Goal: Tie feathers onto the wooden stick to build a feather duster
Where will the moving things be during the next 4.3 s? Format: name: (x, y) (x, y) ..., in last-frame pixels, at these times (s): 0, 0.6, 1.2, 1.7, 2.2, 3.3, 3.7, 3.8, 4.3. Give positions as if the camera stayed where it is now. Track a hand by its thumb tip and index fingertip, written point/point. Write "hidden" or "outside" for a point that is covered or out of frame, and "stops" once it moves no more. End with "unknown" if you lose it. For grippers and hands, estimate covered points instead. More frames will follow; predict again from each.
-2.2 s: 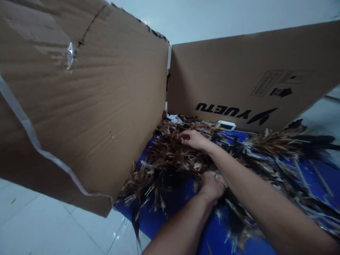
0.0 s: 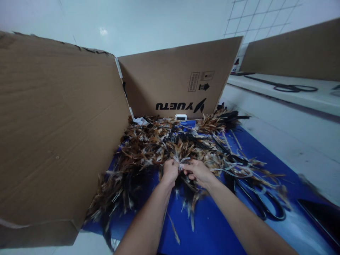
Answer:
golden brown feather: hidden hidden hidden (147, 157) (152, 145) (182, 152) (184, 152) stops
right hand: (180, 166)/(183, 166) (182, 166)/(185, 165) (183, 167)/(185, 167) (151, 160)/(148, 161) (151, 154)/(153, 154) (179, 161)/(182, 163) (179, 162)/(182, 162) (179, 162)/(182, 162) (180, 162)/(182, 158)

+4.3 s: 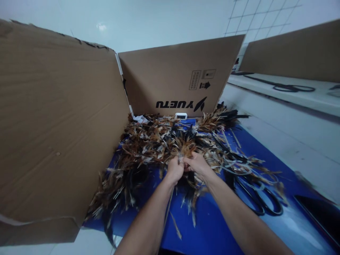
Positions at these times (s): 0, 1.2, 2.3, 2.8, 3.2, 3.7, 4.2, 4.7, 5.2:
feather duster on wooden stick: (182, 157) (182, 155) (185, 152) (191, 154) (195, 156) (198, 156) (197, 157) (201, 157) (204, 158)
left hand: (183, 162)/(184, 162) (184, 160)/(184, 162) (189, 157)/(186, 158) (189, 159)/(190, 160) (191, 164)/(191, 154) (195, 167)/(195, 154) unknown
right hand: (181, 160)/(183, 156) (198, 155)/(202, 153) (196, 160)/(195, 160) (197, 160)/(194, 164) (198, 162)/(196, 170) (198, 164)/(197, 172) (198, 164)/(196, 170) (201, 162)/(204, 173) (205, 162)/(210, 174)

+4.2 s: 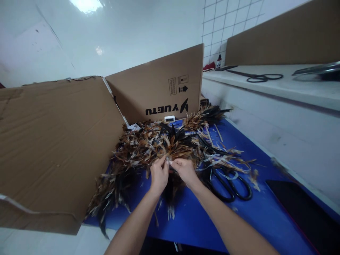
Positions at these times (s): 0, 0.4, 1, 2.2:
right hand: (170, 161)/(171, 167) (172, 160)/(176, 169) (173, 159)/(179, 169) (171, 162)/(175, 169)

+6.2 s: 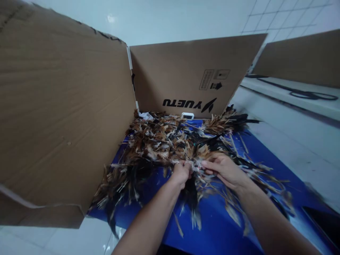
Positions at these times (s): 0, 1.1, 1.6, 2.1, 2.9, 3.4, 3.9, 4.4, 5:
feather duster on wooden stick: (191, 167) (194, 162) (192, 164) (191, 165) (191, 161) stops
brown feather: hidden hidden hidden (180, 147) (199, 155) (200, 156) (197, 154) (198, 153) hidden
right hand: (202, 162)/(205, 163) (196, 163)/(199, 163) (195, 153)/(194, 148) (178, 154)/(176, 151) (192, 162)/(195, 162) (191, 162)/(197, 163) (192, 162)/(196, 162) (193, 161)/(196, 163) (200, 169)/(201, 166)

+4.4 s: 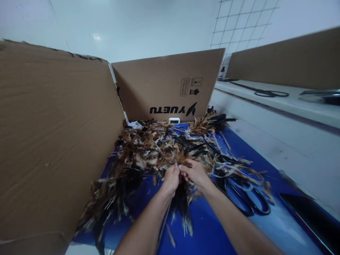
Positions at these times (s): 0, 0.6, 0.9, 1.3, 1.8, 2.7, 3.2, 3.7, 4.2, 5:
feather duster on wooden stick: (179, 163) (179, 164) (181, 165) (184, 164) (187, 165) (185, 160) (186, 160) (185, 160) (189, 158) (192, 158)
left hand: (181, 165)/(183, 172) (179, 166)/(179, 170) (181, 167)/(179, 170) (184, 168)/(183, 172) (185, 172)/(189, 172) unknown
right hand: (179, 166)/(182, 166) (185, 172)/(186, 169) (183, 172)/(184, 177) (185, 170)/(187, 177) (190, 173)/(188, 176) (185, 164)/(189, 174) (186, 164)/(189, 173) (186, 165)/(189, 174) (190, 163)/(195, 173) (195, 163)/(194, 173)

